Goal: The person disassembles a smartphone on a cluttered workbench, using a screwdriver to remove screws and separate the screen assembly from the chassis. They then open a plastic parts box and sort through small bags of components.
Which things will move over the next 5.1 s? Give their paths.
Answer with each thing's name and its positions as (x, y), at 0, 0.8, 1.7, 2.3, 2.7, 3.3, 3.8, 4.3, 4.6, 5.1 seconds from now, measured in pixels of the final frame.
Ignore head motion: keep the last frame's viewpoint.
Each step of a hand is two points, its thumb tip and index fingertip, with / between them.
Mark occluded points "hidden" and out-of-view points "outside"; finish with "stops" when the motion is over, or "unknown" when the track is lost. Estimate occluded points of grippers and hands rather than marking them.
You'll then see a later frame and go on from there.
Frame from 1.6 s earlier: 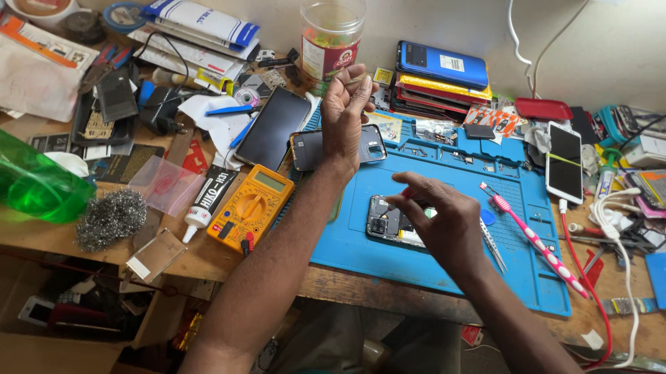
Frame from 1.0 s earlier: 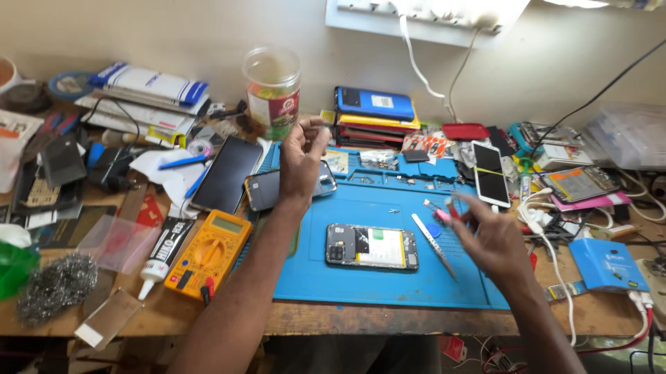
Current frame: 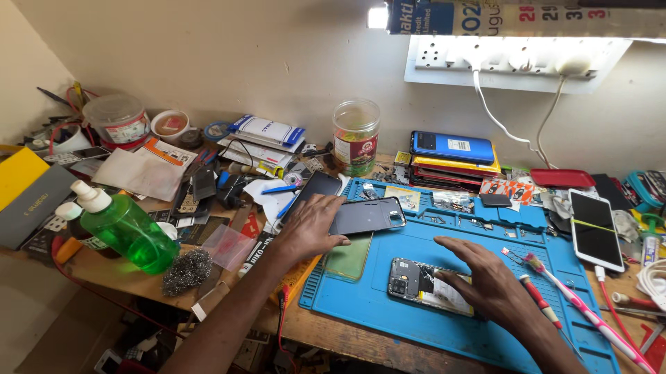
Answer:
dark phone back cover: (364, 216) (416, 287) stops
left hand: (346, 245)/(338, 196) (381, 311)/(388, 251) (389, 315)/(394, 257) stops
right hand: (441, 276)/(437, 236) (453, 274)/(453, 267) (450, 314)/(443, 307) (445, 320)/(439, 311) (451, 322)/(438, 307) (445, 321)/(440, 309) stops

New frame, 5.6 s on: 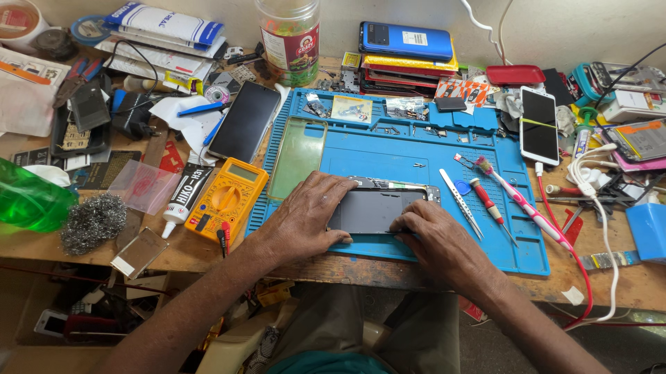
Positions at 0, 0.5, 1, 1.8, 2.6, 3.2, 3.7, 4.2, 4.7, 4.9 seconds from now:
dark phone back cover: (375, 212) (375, 211) (376, 215) (379, 215) (384, 213) stops
left hand: (346, 241)/(351, 181) (348, 242)/(352, 182) (346, 243)/(351, 184) (363, 247)/(366, 189) (370, 235)/(364, 196) (370, 234)/(373, 196) (374, 235)/(379, 197) (374, 234)/(379, 196) (373, 235)/(377, 197) (375, 234)/(373, 197)
right hand: (401, 239)/(397, 229) (404, 238)/(397, 229) (399, 205)/(402, 200) (400, 206)/(404, 199) (406, 200)/(412, 187) (406, 192)/(398, 177) (404, 195)/(393, 172) (398, 194)/(395, 191) (406, 196)/(406, 192) (405, 199)/(402, 195)

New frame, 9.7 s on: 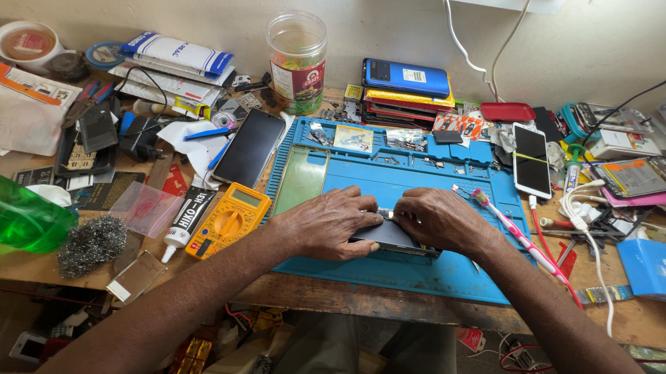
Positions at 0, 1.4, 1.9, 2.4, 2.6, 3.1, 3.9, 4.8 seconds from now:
dark phone back cover: (389, 234) (390, 234) (388, 239) (388, 238) (391, 235) (394, 232) (393, 233) (412, 183)
left hand: (374, 247)/(373, 223) (375, 248)/(377, 225) (370, 255)/(378, 223) (371, 251)/(373, 223) (375, 247)/(373, 223) (379, 239)/(374, 223) (376, 242)/(377, 221) (377, 209)/(397, 164)
right hand: (400, 219)/(403, 218) (398, 220)/(400, 219) (403, 222)/(400, 218) (396, 224)/(393, 216) (404, 211)/(402, 209) (418, 214)/(414, 208) (409, 222)/(396, 213) (447, 176)/(435, 167)

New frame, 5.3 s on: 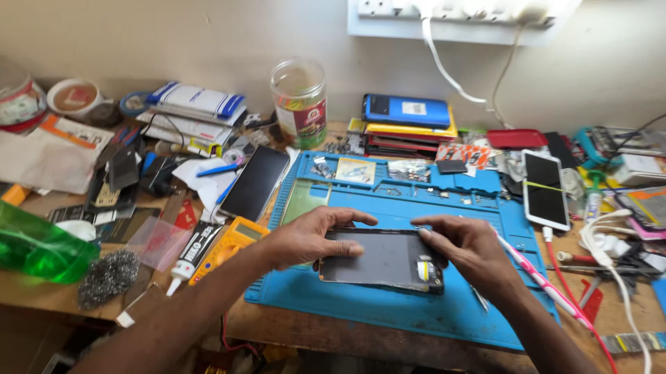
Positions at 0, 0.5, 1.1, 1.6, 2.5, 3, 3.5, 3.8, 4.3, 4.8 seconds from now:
dark phone back cover: (380, 260) (386, 269) (374, 276) (388, 194) (384, 185) (339, 169) (327, 195) (350, 199) (339, 218) (339, 218)
left hand: (359, 252)/(373, 224) (349, 274)/(346, 242) (347, 247)/(348, 224) (348, 135)/(369, 141) (356, 130)/(375, 150) (324, 131)/(334, 128) (334, 157)/(328, 147) (344, 164)/(337, 151) (343, 151)/(333, 126) (383, 203)/(384, 170)
right hand: (427, 233)/(418, 219) (432, 267)/(416, 267) (411, 296)/(398, 283) (394, 213)/(384, 213) (389, 205)/(387, 216) (424, 215)/(422, 210) (424, 209)/(425, 206) (506, 166)/(513, 162) outside outside

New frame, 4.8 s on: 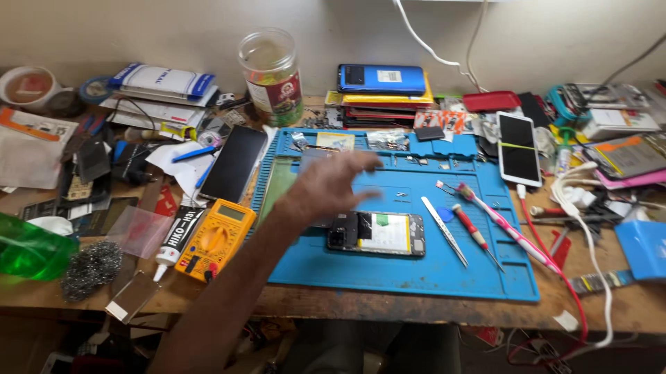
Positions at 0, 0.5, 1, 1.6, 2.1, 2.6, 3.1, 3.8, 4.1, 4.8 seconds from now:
opened smartphone with exposed battery: (376, 233) (398, 258) (327, 170) (293, 197) stops
clear plastic parts box: outside (591, 252) (577, 247) (407, 273) (416, 282) (408, 295) (414, 307) stops
small clear bag with yellow label: hidden hidden hidden hidden hidden (430, 298) (440, 269) (505, 225) (468, 225) (434, 225)
left hand: (375, 197)/(374, 167) (390, 275)/(393, 231) (333, 187)/(310, 167) (322, 205)/(300, 178) outside/(364, 273) (289, 316)/(293, 277) (257, 360)/(209, 306) (374, 294)/(414, 276) (436, 244)/(442, 221) (420, 226)/(416, 228)
right hand: (636, 72)/outside (465, 173)/(494, 129) (459, 299)/(489, 251) (466, 338)/(467, 301) (485, 323)/(479, 313) (460, 319)/(448, 297) (472, 281)/(469, 273) (528, 213)/(504, 217) (509, 209)/(488, 209) (472, 251)/(478, 210)

